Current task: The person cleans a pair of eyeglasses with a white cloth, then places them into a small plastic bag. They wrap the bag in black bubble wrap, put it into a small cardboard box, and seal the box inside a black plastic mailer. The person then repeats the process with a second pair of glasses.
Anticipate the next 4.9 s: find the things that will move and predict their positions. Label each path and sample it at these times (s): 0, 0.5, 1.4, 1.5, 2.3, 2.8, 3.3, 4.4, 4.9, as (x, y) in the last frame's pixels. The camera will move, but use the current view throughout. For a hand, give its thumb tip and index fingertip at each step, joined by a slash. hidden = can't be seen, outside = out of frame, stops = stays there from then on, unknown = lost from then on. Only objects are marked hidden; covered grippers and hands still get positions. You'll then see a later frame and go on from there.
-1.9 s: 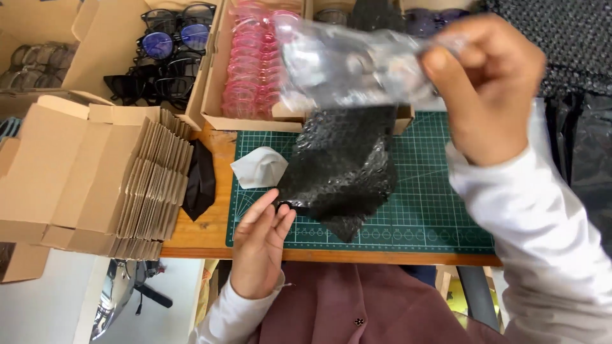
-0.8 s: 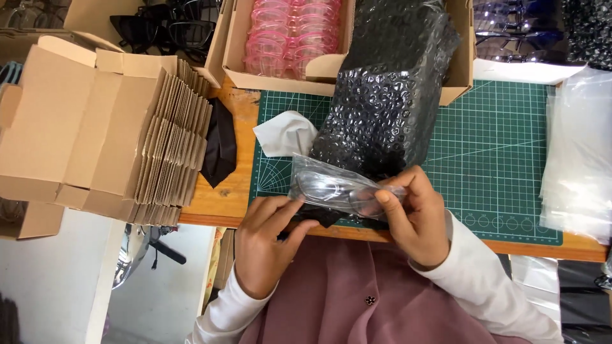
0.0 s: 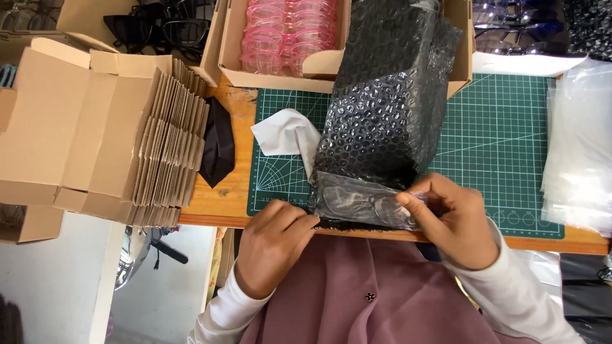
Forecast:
eyeglasses in clear plastic bag: (368, 203) (380, 206) (382, 205) (382, 206) (378, 210) (371, 198) hidden hidden hidden
black bubble wrap sheet: (382, 110) (381, 123) (365, 126) (367, 126) (367, 128) (365, 126) (364, 136) (374, 154) (381, 160)
left hand: (311, 215)/(315, 221) (362, 207)/(352, 166) (322, 222)/(360, 202) (345, 238)/(363, 199) (320, 211)/(349, 199) (333, 213)/(333, 198) (322, 191)/(317, 163) (343, 228)/(343, 200) (346, 198)/(340, 175)
right hand: (402, 201)/(412, 206) (412, 203)/(418, 204) (408, 191)/(430, 194) (412, 191)/(426, 192) (412, 245)/(414, 209) (421, 223)/(412, 202) (415, 181)/(421, 182) (427, 228)/(416, 196) (438, 197)/(429, 184)

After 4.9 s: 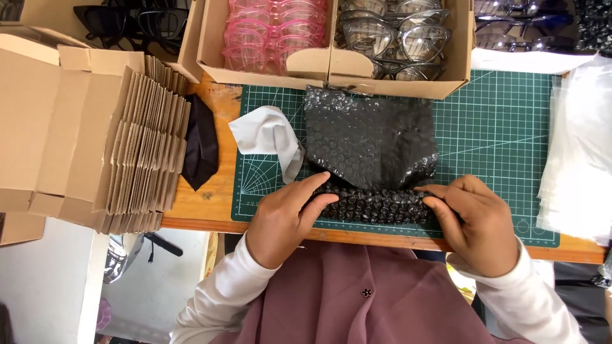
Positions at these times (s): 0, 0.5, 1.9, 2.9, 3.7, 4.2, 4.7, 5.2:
black bubble wrap sheet: (371, 161) (376, 160) (365, 178) (367, 208) (276, 186) (253, 201) (249, 198) (259, 208)
small cardboard box: (57, 132) (57, 132) (57, 132) (57, 132) (57, 132) (67, 143) (63, 134) (67, 143)
left hand: (334, 201)/(327, 176) (342, 186)/(305, 155) (319, 192)/(325, 177) (343, 197)/(325, 172) (287, 204)/(296, 189) (283, 206)/(278, 196) (281, 204)/(276, 194) (276, 202)/(273, 187)
right hand: (430, 200)/(422, 186) (420, 180)/(443, 182) (417, 176)/(417, 175) (417, 193)/(419, 182) (294, 228)/(285, 217) (104, 127)/(122, 152) (94, 123)/(120, 152) (73, 166)/(96, 168)

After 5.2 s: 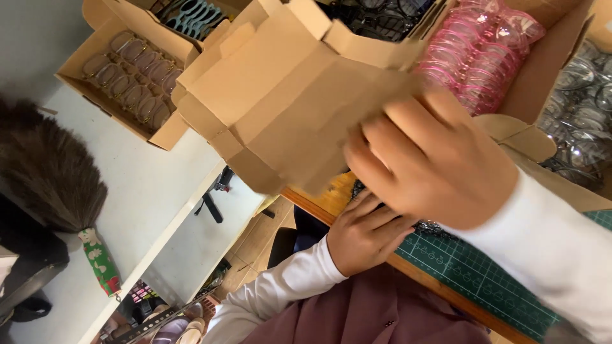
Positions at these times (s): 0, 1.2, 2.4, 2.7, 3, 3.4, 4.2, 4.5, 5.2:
black bubble wrap sheet: (421, 226) (501, 192) (501, 192) (501, 192) (501, 192) (501, 192) (421, 193) (423, 178) (502, 250)
small cardboard box: (301, 100) (515, 250) (516, 257) (519, 261) (522, 255) (521, 255) (520, 286) (530, 288) (518, 232)
left hand: (412, 226)/(417, 213) (469, 267)/(485, 215) (455, 337)/(490, 259) (469, 278)/(476, 235) (469, 274)/(483, 232) (488, 299)/(514, 276) (493, 284)/(495, 288) (496, 284)/(489, 285) (489, 274)/(497, 274)
right hand: (376, 128)/(369, 135) (512, 333)/(517, 310) (568, 317)/(578, 314) outside/(576, 342) (560, 333)/(583, 323) (533, 316)/(534, 306) (414, 216)/(416, 174) (424, 162)/(423, 171) (497, 279)/(502, 245)

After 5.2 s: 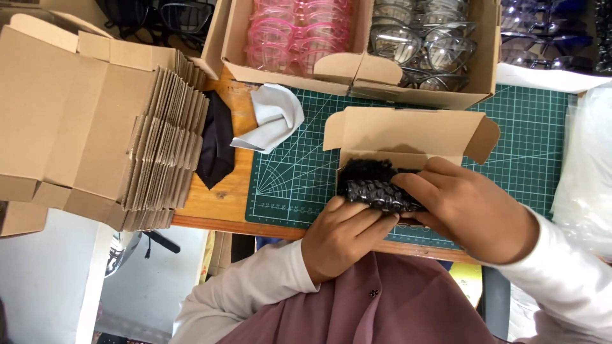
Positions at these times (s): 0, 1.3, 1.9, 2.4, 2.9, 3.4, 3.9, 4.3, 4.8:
black bubble wrap sheet: (387, 193) (433, 182) (433, 182) (433, 182) (433, 182) (433, 182) (433, 182) (433, 182) hidden
small cardboard box: (406, 162) (417, 179) (414, 195) (405, 192) (411, 185) (411, 182) (417, 178) (418, 177) (411, 178)
left hand: (387, 218)/(394, 215) (392, 238)/(392, 175) (375, 248)/(365, 165) (375, 216)/(353, 157) (366, 195)/(353, 161) (375, 200)/(354, 163) (368, 199)/(361, 153) (369, 195)/(353, 157) (355, 195)/(350, 182)
right hand: (405, 214)/(396, 181) (486, 187)/(534, 161) (469, 200)/(494, 140) (469, 215)/(487, 159) (470, 200)/(501, 171) (476, 192)/(512, 162) (473, 193)/(523, 157) (469, 198)/(482, 173) (418, 209)/(430, 192)

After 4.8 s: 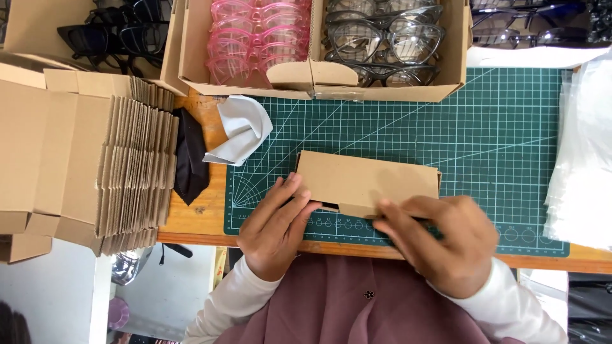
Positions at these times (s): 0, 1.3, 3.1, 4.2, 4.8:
small cardboard box: (368, 184) (457, 227) (549, 253) (585, 266) hidden
black plastic mailer: hidden outside hidden (466, 187) (401, 191)
left hand: (318, 204)/(306, 194) (428, 265)/(435, 248) unknown
right hand: (377, 216)/(383, 200) (464, 247)/(475, 261) (544, 291)/(557, 279) (535, 268)/(572, 249) (459, 270)/(463, 251)

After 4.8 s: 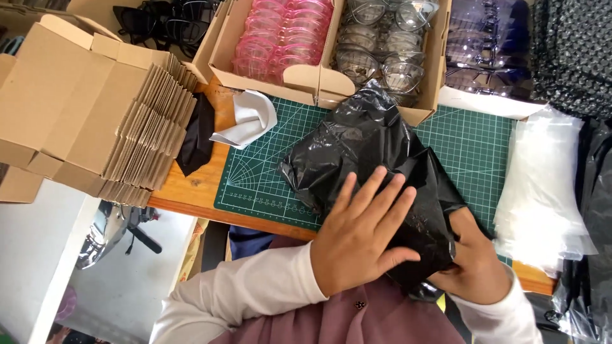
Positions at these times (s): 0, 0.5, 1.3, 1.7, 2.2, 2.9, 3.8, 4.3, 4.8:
black plastic mailer: (378, 182) (387, 182) (380, 183) (388, 182) (379, 197) (370, 187) (361, 186) (373, 185) (391, 182)
left hand: (422, 259)/(416, 193) (411, 268)/(414, 197) (381, 231)/(374, 175) (360, 199)/(368, 163) (337, 212)/(340, 170) (299, 253)/(330, 199) (308, 185)/(289, 165) (319, 176)/(314, 138) (333, 215)/(339, 157)
right hand: (418, 264)/(423, 247) (409, 250)/(424, 224) (409, 209)/(397, 175) (415, 186)/(406, 154) (452, 217)/(450, 177) (360, 254)/(354, 214) (410, 204)/(411, 207) (430, 186)/(424, 189) (490, 176)/(495, 167)

